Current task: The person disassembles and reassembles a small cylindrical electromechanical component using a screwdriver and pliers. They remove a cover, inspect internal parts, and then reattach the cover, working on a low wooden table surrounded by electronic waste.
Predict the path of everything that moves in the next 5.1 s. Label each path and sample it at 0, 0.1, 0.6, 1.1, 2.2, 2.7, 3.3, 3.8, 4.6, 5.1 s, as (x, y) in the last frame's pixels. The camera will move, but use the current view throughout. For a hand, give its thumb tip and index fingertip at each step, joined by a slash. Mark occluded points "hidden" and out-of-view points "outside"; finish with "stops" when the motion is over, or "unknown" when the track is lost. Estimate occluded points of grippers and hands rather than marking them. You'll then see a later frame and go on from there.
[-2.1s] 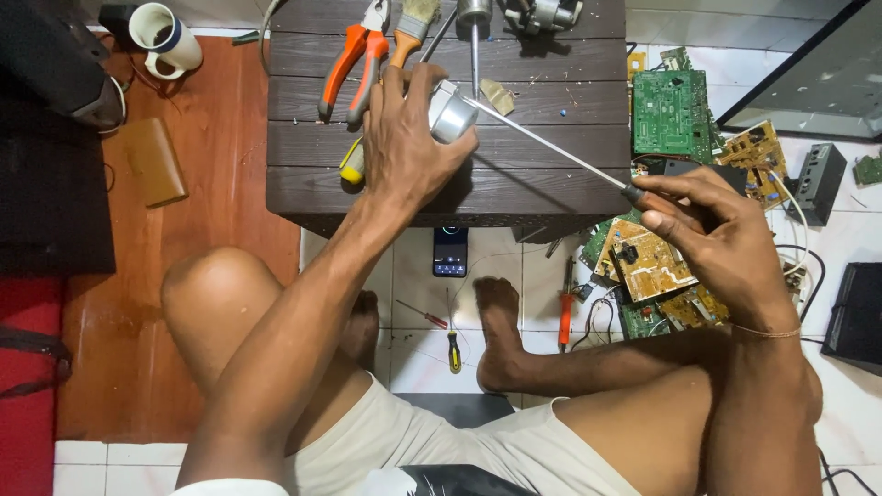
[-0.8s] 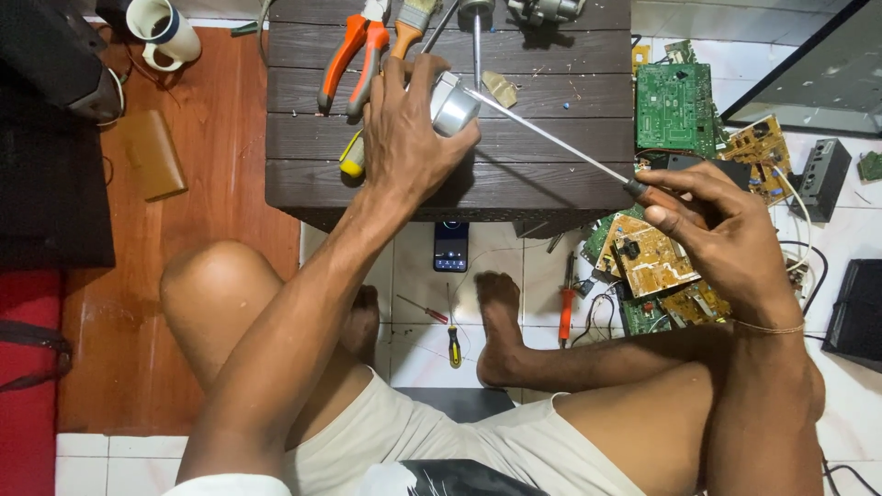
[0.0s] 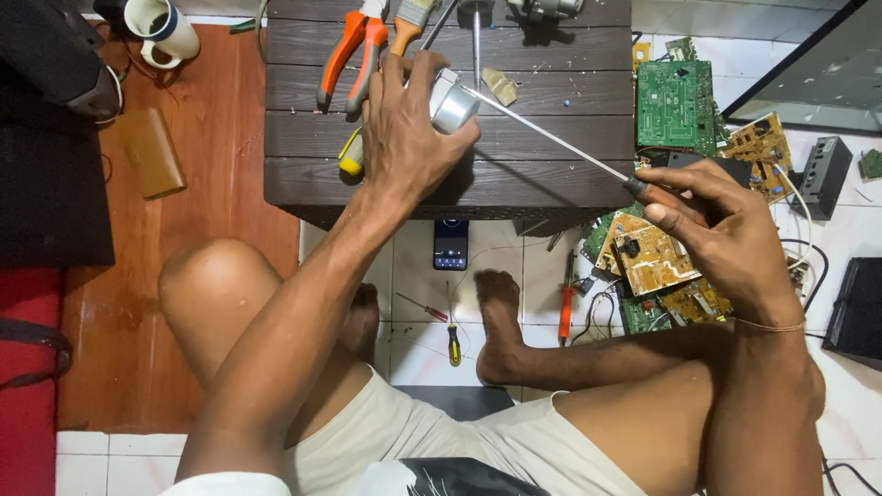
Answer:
right hand: (645, 216)/(642, 174) (644, 216)/(642, 173) (646, 213)/(646, 172) (643, 215)/(642, 172) (643, 214)/(643, 172) (646, 215)/(643, 175) (646, 214)/(644, 174) (644, 214)/(643, 173) (652, 202)/(634, 188) (660, 205)/(659, 204)

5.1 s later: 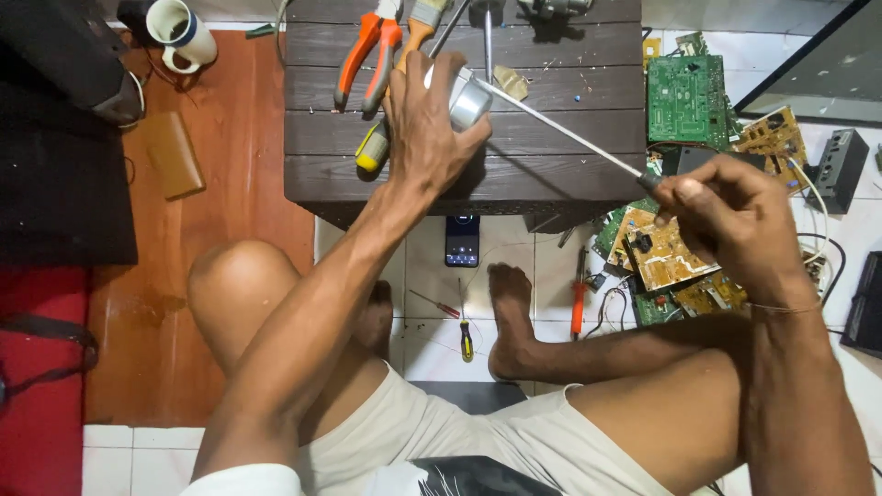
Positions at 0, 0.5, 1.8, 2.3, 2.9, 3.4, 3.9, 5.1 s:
right hand: (675, 197)/(674, 196) (640, 196)/(652, 159) (635, 176)/(654, 151) (665, 166)/(665, 145) (631, 188)/(652, 164) (644, 155)/(668, 146) (660, 168)/(671, 138) (662, 195)/(633, 185)

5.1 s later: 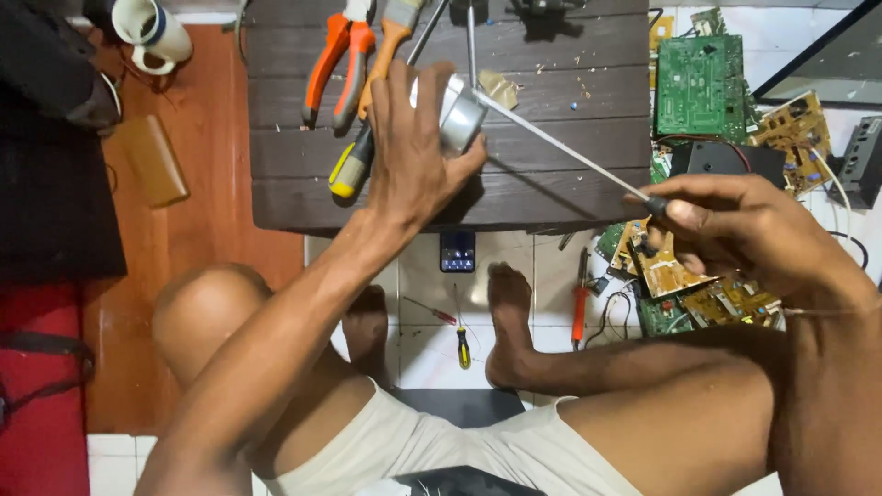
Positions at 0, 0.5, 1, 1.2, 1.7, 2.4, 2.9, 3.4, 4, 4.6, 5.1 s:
long wooden-handled screwdriver: (611, 176) (612, 167) (597, 189) (597, 184) (603, 182) (773, 85) (694, 49) (613, 53) (271, 94) (280, 108) (270, 86)
silver cylindrical motor: (456, 113) (451, 118) (447, 126) (446, 120) (450, 125) (500, 9) (538, 23) (527, 21) (527, 21) (540, 5) outside
left hand: (481, 134)/(454, 71) (474, 142)/(435, 61) (463, 152)/(430, 85) (456, 155)/(435, 79) (458, 149)/(439, 72) (538, 35)/outside (585, 51)/outside (598, 84)/(571, 41) (293, 134)/(286, 109) (308, 141)/(295, 120) (334, 143)/(298, 119)
right hand: (672, 212)/(640, 198) (674, 223)/(675, 186) (686, 234)/(631, 238) (672, 227)/(618, 229) (661, 227)/(650, 186) (755, 176)/(793, 129) (699, 156)/(728, 101) (603, 164)/(603, 113) (463, 66)/outside (524, 50)/outside outside

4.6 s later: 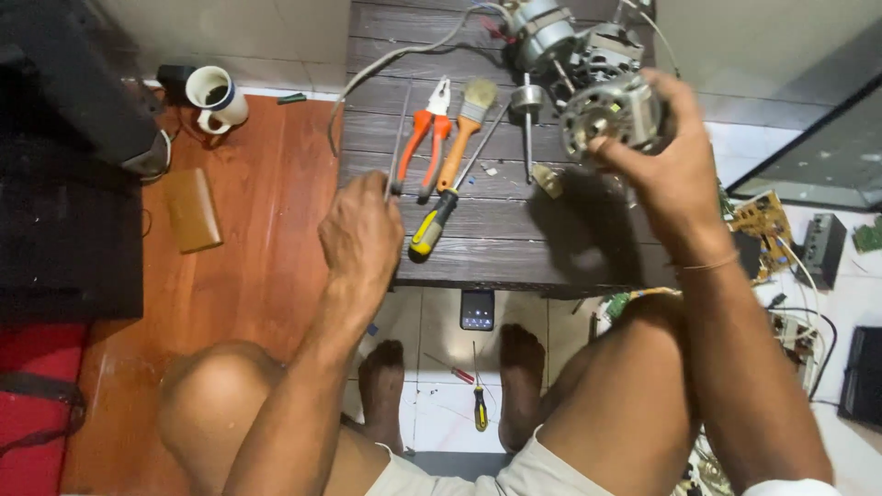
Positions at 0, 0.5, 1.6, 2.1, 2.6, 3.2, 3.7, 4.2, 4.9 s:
silver cylindrical motor: (613, 121) outside (434, 0) (434, 0) (434, 0) (434, 0) (434, 0) (434, 0) hidden
fan motor with cream gearbox and cord: (540, 30) hidden (520, 8) (527, 4) outside (682, 155) (633, 166) (577, 171) (533, 148)
metal rotor with shaft: (526, 102) (526, 102) (526, 102) (526, 102) (526, 102) (532, 92) (498, 42) (509, 58) (508, 95)
left hand: (389, 202)/(380, 184) (409, 204)/(383, 184) (421, 221)/(391, 184) (425, 224)/(396, 190) (462, 194)/(434, 159) (510, 116)/(499, 119) (459, 42)/(450, 41) (431, 77)/(421, 69) (384, 150)/(368, 126)
right hand: (592, 149)/(638, 69) (459, 7)/(464, 1) (497, 74)/(526, 48) unknown

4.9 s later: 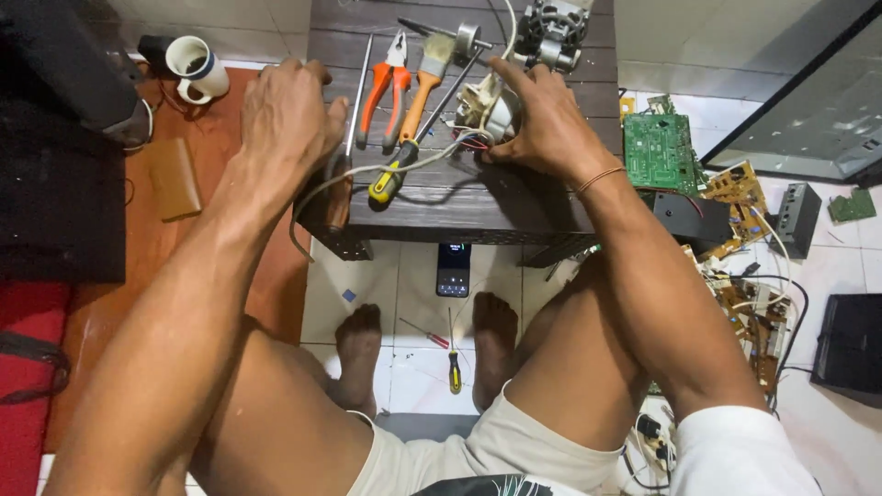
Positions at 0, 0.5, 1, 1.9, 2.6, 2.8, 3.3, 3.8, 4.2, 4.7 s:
fan motor with cream gearbox and cord: (492, 110) (494, 112) (493, 111) (500, 119) (493, 121) (490, 120) (484, 118) (481, 112) (492, 109) (521, 106)
orange-handled paintbrush: (427, 80) (427, 80) (427, 80) (427, 80) (421, 39) (456, 85) (449, 108) (454, 102) stops
left hand: (339, 102)/(323, 79) (429, 149)/(423, 155) (474, 209)/(477, 210) (394, 108)/(386, 94) (408, 49)/(398, 41) (436, 86)/(425, 81) (425, 115)/(411, 117) (427, 130)/(429, 118) (442, 156)/(435, 153) (430, 108)/(416, 116)
right hand: (489, 160)/(490, 57) (508, 160)/(515, 79) (516, 154)/(516, 80) (541, 152)/(565, 92) (501, 166)/(521, 72) (490, 169)/(499, 77) (480, 165)/(496, 84) (478, 159)/(500, 83) (490, 152)/(509, 89) (534, 150)/(515, 78)

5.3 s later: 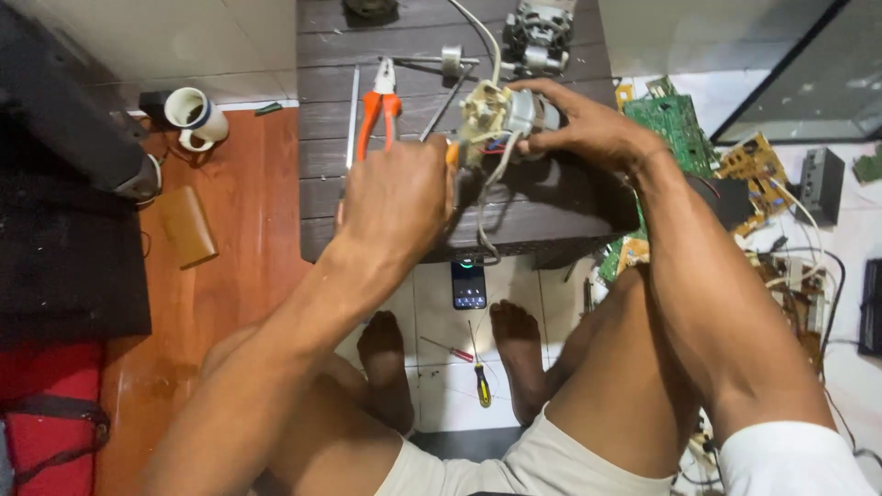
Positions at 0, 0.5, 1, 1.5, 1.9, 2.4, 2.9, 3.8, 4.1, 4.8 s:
long wooden-handled screwdriver: (350, 152) (350, 152) (350, 152) (350, 152) (350, 152) (350, 152) (350, 152) (350, 152) (334, 156) (283, 162)
fan motor with cream gearbox and cord: (510, 116) (506, 113) (511, 112) (497, 130) (494, 123) (489, 131) (489, 130) (477, 127) (476, 128) (478, 118)
orange-handled paintbrush: (459, 152) (471, 170) (417, 138) (430, 170) stops
large yellow-and-black screwdriver: (430, 128) (430, 128) (430, 128) (400, 152) (387, 172) (383, 175) (397, 194) stops
left hand: (440, 169)/(424, 174) (448, 193)/(454, 158) (410, 167)/(397, 155) (385, 164)/(385, 152) (391, 184)/(375, 167) (379, 194)/(370, 177) (350, 177)/(320, 179) (333, 196)/(326, 194) (347, 193)/(321, 177) (297, 199)/(283, 186)
right hand: (532, 158)/(509, 84) (527, 153)/(508, 84) (521, 155)/(519, 80) (532, 156)/(505, 93) (524, 155)/(517, 93) (518, 173)/(503, 95) (503, 178)/(477, 79) (468, 158)/(465, 95) (469, 168)/(467, 105) (471, 151)/(471, 92)

